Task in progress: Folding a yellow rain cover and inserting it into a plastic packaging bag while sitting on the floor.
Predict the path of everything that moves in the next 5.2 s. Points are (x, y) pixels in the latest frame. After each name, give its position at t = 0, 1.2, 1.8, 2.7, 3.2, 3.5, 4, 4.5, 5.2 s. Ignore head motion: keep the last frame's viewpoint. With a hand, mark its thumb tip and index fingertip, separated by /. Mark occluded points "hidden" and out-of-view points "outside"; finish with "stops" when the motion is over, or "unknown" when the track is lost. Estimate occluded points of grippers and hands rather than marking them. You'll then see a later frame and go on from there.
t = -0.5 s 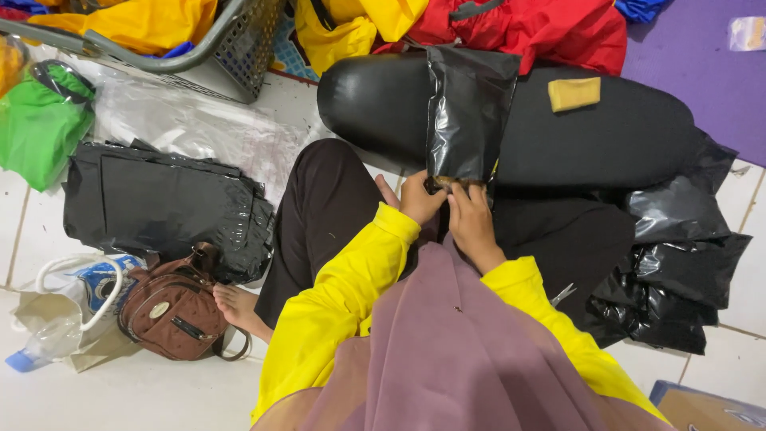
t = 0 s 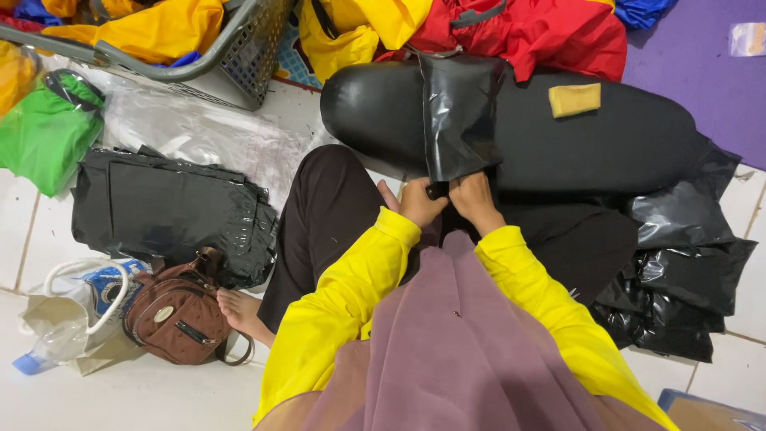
black plastic mailer bag: (461, 123) (466, 140) (474, 134) (483, 115) (494, 119) (490, 130) (486, 136) (500, 170) (740, 255)
left hand: (446, 199)/(442, 190) (439, 159)/(460, 147) (446, 137)/(438, 140) (479, 128)/(483, 96) (486, 148)/(484, 106) (454, 123)/(455, 96) (462, 133)/(457, 115) (472, 156)/(472, 150) (491, 209)/(499, 189)
right hand: (456, 183)/(448, 179) (477, 180)/(475, 156) (502, 141)/(503, 164) (503, 125)/(521, 124) (488, 132)/(505, 118) (498, 165)/(488, 151) (476, 187)/(469, 142) (499, 189)/(532, 158) (721, 271)/(732, 280)

